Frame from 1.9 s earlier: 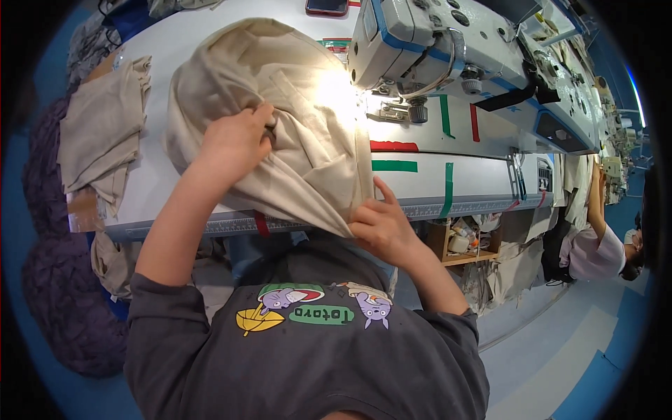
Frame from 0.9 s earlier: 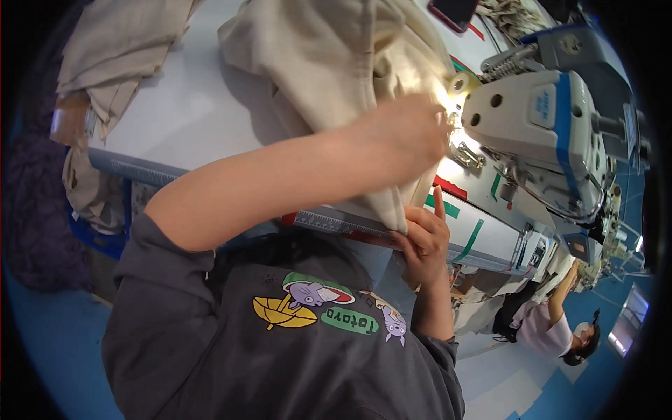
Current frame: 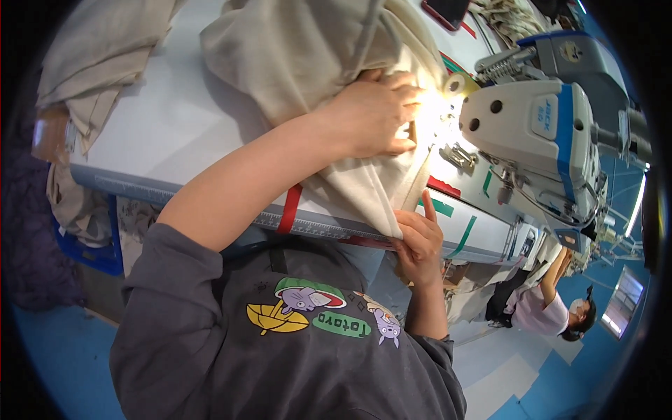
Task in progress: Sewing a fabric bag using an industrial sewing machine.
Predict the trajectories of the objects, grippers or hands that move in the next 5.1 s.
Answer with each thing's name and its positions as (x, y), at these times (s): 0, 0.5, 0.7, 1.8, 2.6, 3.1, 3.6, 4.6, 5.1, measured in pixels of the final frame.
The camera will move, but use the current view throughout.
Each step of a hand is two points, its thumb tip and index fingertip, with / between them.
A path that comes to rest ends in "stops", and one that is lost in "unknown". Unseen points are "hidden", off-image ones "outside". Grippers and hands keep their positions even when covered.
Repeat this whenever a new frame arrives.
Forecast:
beige fabric piece: (331, 79) (339, 80) (338, 66) (337, 41) (340, 81) (338, 88) (344, 77) (343, 57) (348, 42)
metal swing-arm seam guide: (452, 154) (452, 154) (452, 154) (433, 159) (457, 220) stops
left hand: (404, 136)/(418, 109) (402, 110)/(425, 85) (405, 107)/(426, 80) (378, 124)/(392, 96) (382, 175)/(389, 166) (385, 199)/(415, 176) (387, 199)/(415, 172) (393, 170)/(422, 151) (403, 147)/(431, 133)
right hand: (387, 234)/(385, 222) (389, 221)/(388, 209) (393, 215)/(391, 203) (439, 167)/(442, 154) (380, 219)/(374, 208) (386, 227)/(384, 217) (392, 215)/(392, 204) (406, 180)/(410, 169) (412, 159)/(415, 145)

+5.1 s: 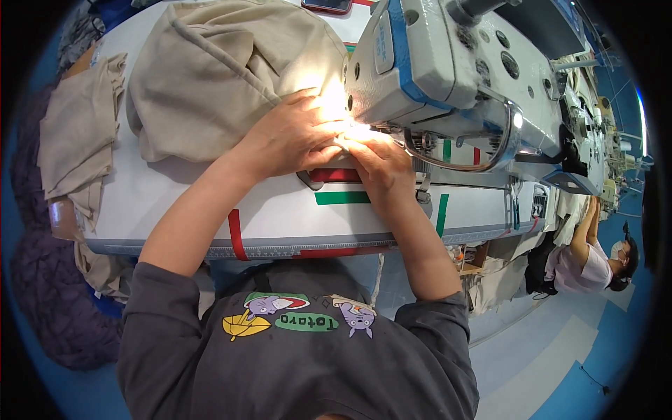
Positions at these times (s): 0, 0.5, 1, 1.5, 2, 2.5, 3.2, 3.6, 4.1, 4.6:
beige fabric piece: (239, 82) (234, 75) (205, 173) (208, 193) (202, 220) (202, 226) (195, 231) (192, 235) (194, 236) (196, 245)
left hand: (333, 150)/(352, 126) (328, 130)/(333, 107) (233, 212)/(236, 194) (255, 131)/(245, 122) (225, 188)/(235, 168) (231, 188)/(229, 172) (198, 194)/(199, 173) (202, 206)/(199, 187) (193, 200)/(198, 185) (195, 214)/(200, 198)
right hand: (351, 157)/(344, 144) (355, 154)/(350, 140) (435, 208)/(440, 194) (300, 170)/(302, 157) (249, 173)/(247, 171) (253, 197)/(244, 186) (245, 217)/(232, 202) (231, 214)/(218, 206) (487, 189)/(499, 180) (515, 198)/(517, 196)

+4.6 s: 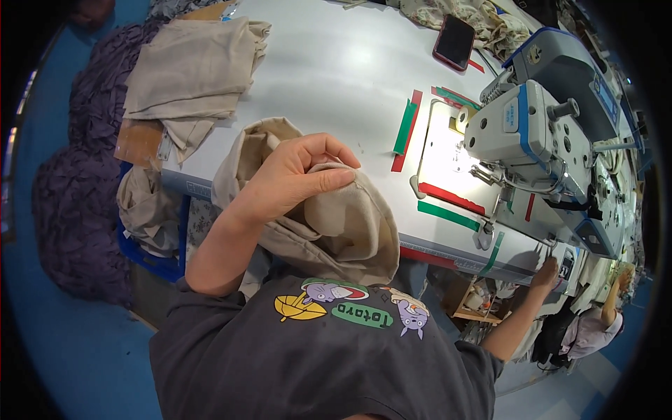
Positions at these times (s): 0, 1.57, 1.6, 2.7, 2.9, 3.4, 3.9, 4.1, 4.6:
beige fabric piece: (310, 208) (302, 217) (302, 217) (305, 219) (305, 218) (319, 182) (314, 176) (314, 178) (292, 246)
metal thread snips: (548, 253) (372, 202) (373, 203) (386, 211) (429, 219) (540, 235) (540, 251) (539, 259) (539, 259)
left hand: (349, 176)/(353, 166) (347, 192)/(355, 180) (347, 193)/(356, 181) (352, 195)/(360, 184) (351, 194)/(358, 183) (328, 58)/(326, 40) (241, 170)/(238, 158) (237, 187)/(241, 181) (189, 261)/(196, 249)
right hand: (546, 255)/(548, 253) (364, 213)/(386, 200) (367, 213)/(387, 202) (373, 225)/(394, 213) (414, 224)/(428, 210) (535, 233)/(545, 230) (518, 232)/(524, 223) (426, 214)/(416, 201) (354, 315)/(356, 299)

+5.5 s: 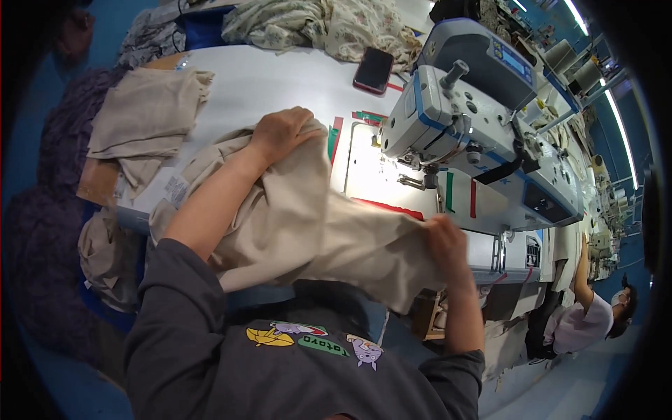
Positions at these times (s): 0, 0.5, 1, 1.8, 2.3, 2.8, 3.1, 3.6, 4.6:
beige fabric piece: (299, 220) (306, 214) (299, 195) (307, 198) stops
left hand: (315, 134)/(305, 120) (334, 132)/(330, 115) (351, 194)/(365, 176) (350, 213)/(370, 182) (352, 223)/(371, 184) (354, 226)/(373, 184) (344, 217)/(363, 190) (345, 196)/(361, 184) (352, 225)/(373, 192)
right hand: (431, 227)/(430, 224) (362, 235)/(348, 208) (375, 220)/(372, 204) (382, 213)/(377, 199) (416, 226)/(424, 212) (417, 213)/(413, 198) (374, 216)/(367, 196) (381, 220)/(371, 202) (381, 223)/(374, 205)

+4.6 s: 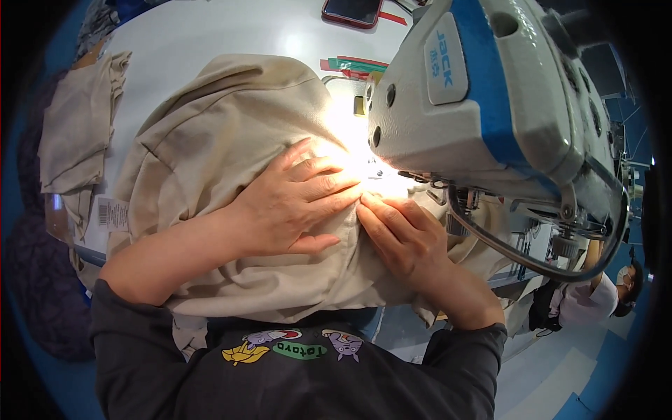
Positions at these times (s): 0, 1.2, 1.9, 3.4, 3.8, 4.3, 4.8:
beige fabric piece: (271, 191) (276, 183) (278, 180) (305, 202) (304, 200) (304, 189) (300, 180)
left hand: (331, 236)/(360, 189) (333, 208)/(359, 170) (333, 195)/(353, 162) (332, 311)/(356, 270) (349, 209)/(342, 212) (347, 97)/(343, 81) (352, 79)/(336, 68)
right hand: (374, 229)/(363, 207) (372, 198)/(370, 173) (400, 189)/(399, 177) (356, 294)/(353, 255) (360, 284)/(350, 270) (364, 273)/(355, 262) (369, 251)/(359, 242)

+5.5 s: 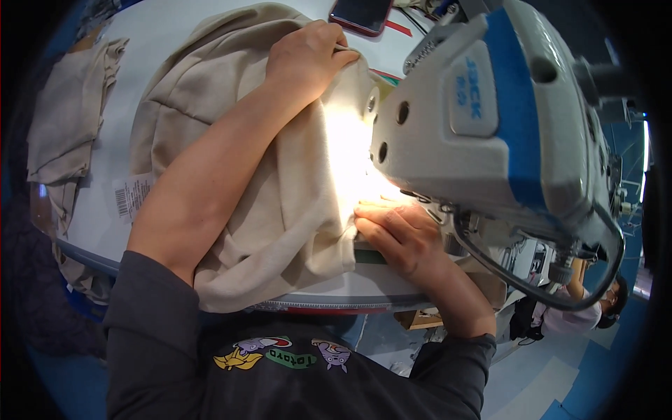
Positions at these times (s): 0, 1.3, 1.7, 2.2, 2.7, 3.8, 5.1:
beige fabric piece: (273, 163) (274, 133) (278, 138) (271, 131) (266, 115) (262, 104) (184, 226)
left hand: (357, 56)/(339, 46) (320, 210)/(344, 196) (318, 250)/(350, 227) (318, 246)/(357, 208) (331, 220)/(356, 183) (331, 217)/(345, 180) (217, 296)/(204, 256)
right hand: (370, 241)/(360, 226) (374, 219)/(381, 212) (371, 239)/(362, 222) (370, 231)/(371, 207) (372, 205)/(365, 185) (418, 189)/(422, 173) (344, 296)/(334, 273)

